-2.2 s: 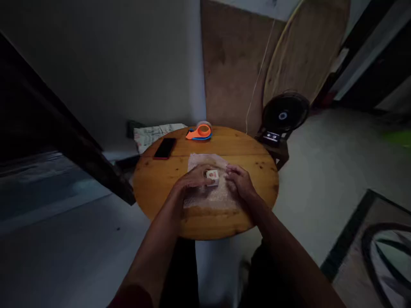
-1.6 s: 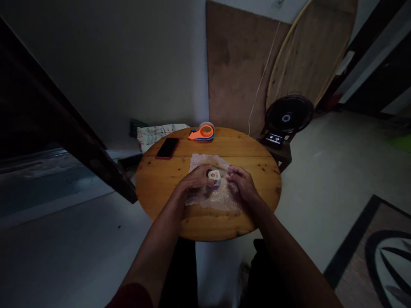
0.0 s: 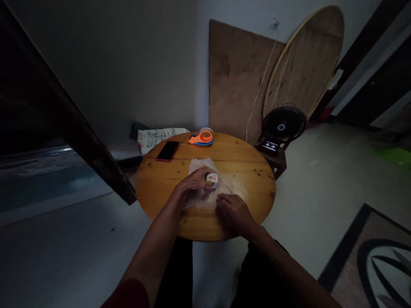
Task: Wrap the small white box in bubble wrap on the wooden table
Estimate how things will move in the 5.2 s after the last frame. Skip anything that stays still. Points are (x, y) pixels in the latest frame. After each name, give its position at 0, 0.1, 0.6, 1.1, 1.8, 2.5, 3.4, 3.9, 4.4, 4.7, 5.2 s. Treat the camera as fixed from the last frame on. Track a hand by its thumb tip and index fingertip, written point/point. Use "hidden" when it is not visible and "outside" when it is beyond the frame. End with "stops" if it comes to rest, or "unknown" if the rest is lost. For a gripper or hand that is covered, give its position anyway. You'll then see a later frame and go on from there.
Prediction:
small white box: (212, 181) (213, 180) (214, 191) (216, 190) (216, 195) (215, 195) (215, 198) (212, 195) stops
bubble wrap sheet: (208, 186) (208, 185) (207, 191) (211, 183) (214, 187) (213, 188) (211, 197) (208, 200) (209, 201) (208, 202) (208, 198)
left hand: (211, 185)/(216, 177) (211, 185)/(216, 177) (216, 198)/(217, 192) (212, 202)/(211, 192) (210, 193)/(209, 192) (209, 191)/(209, 185) (209, 205)/(206, 214) (204, 222)/(202, 189) (202, 220)/(204, 193) (194, 239)/(200, 215) (201, 211)/(204, 208)
right hand: (223, 205)/(218, 205) (223, 204)/(219, 205) (225, 207)/(215, 205) (225, 191)/(223, 194) (221, 189)/(224, 193) (221, 192)/(223, 194) (229, 185)/(225, 199) (215, 203)/(212, 191) (215, 205)/(211, 195) (214, 204)/(211, 195) (212, 205)/(210, 199)

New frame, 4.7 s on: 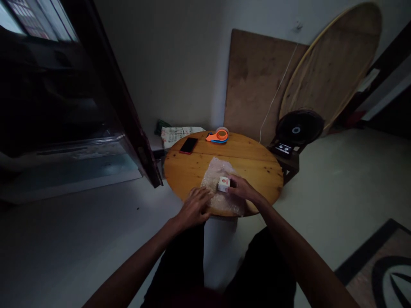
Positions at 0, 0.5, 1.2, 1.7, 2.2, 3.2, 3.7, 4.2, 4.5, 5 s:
bubble wrap sheet: (222, 187) (222, 184) (224, 179) (222, 177) (223, 178) (228, 178) (223, 175) (219, 176) stops
left hand: (210, 212)/(215, 196) (217, 192)/(219, 191) (219, 181)/(220, 182) (220, 180)/(223, 179) (220, 181)/(222, 180) (225, 182)/(222, 180) (224, 182)/(223, 180) (211, 180)/(212, 178) (208, 180)/(202, 177) (210, 181)/(208, 182)
right hand: (227, 190)/(224, 183) (225, 190)/(223, 186) (226, 181)/(228, 183) (227, 180)/(229, 182) (225, 182)/(230, 184) (231, 180)/(233, 182) (226, 187)/(224, 186) (226, 186)/(223, 184) (227, 184)/(221, 183) (225, 185)/(219, 184)

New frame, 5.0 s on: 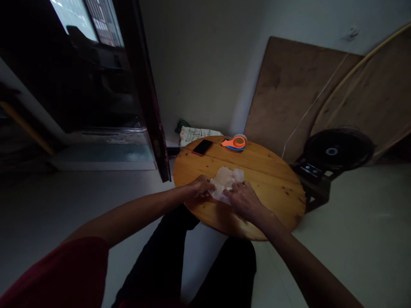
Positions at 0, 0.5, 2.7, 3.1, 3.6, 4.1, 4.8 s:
small white box: (227, 192) (227, 192) (236, 197) (236, 196) (237, 199) (235, 198) (232, 196)
bubble wrap sheet: (225, 185) (231, 183) (240, 191) (242, 191) (241, 190) (239, 186) (235, 185)
left hand: (216, 189)/(214, 189) (226, 189)/(225, 190) (231, 201)/(231, 202) (230, 200)/(232, 199) (232, 200)/(233, 202) (233, 201)/(235, 201) (225, 193)/(235, 182)
right hand: (232, 197)/(226, 194) (233, 197)/(226, 193) (250, 199)/(248, 201) (249, 200)/(250, 206) (247, 198)/(247, 193) (243, 191)/(248, 178) (236, 200)/(239, 182)

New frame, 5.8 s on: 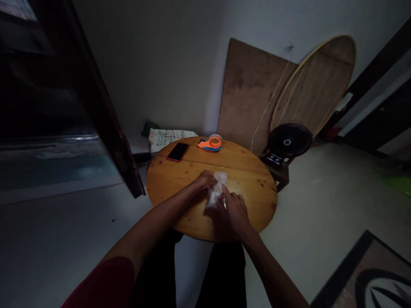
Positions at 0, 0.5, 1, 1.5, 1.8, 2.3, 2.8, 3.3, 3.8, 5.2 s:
small white box: (216, 198) (217, 198) (218, 197) (218, 200) (218, 201) (216, 204) (215, 207) (218, 206) (217, 198) (215, 197)
bubble wrap sheet: (218, 191) (219, 185) (218, 188) (218, 186) (220, 194) (218, 200) (215, 206) (218, 205) (217, 196) (215, 196)
right hand: (222, 203)/(219, 185) (224, 201)/(222, 185) (221, 180)/(224, 182) (218, 178)/(219, 179) (222, 195)/(219, 193) (222, 202)/(216, 201) (222, 210)/(214, 205) (223, 204)/(216, 200) (219, 200)/(218, 190) (219, 190)/(214, 192)

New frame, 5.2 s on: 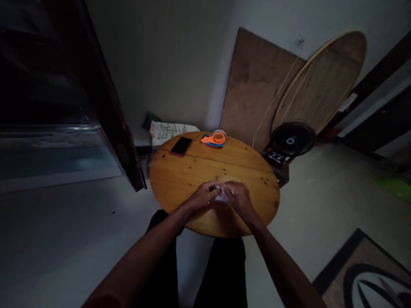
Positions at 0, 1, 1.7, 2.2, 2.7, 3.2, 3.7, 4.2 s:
left hand: (222, 192)/(226, 187) (218, 190)/(225, 188) (220, 191)/(224, 190) (220, 191)/(223, 191) (216, 190)/(213, 174) stops
right hand: (224, 187)/(219, 189) (224, 197)/(222, 191) (226, 199)/(225, 189) (225, 198)/(225, 188) (224, 198)/(222, 189) (224, 198)/(221, 192) (223, 200)/(225, 186) (225, 199)/(229, 184)

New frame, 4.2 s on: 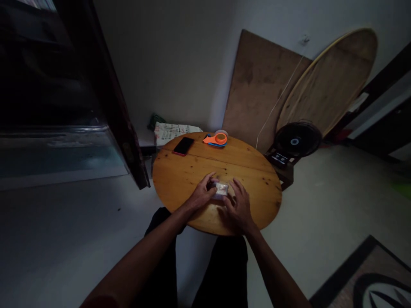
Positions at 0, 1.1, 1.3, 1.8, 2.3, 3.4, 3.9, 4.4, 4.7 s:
right hand: (226, 197)/(229, 183) (230, 196)/(234, 182) (228, 197)/(232, 182) (228, 198)/(230, 184) (227, 199)/(229, 184) (226, 199)/(225, 188) (233, 191)/(229, 190) (230, 184)/(227, 176) (226, 178)/(223, 178)

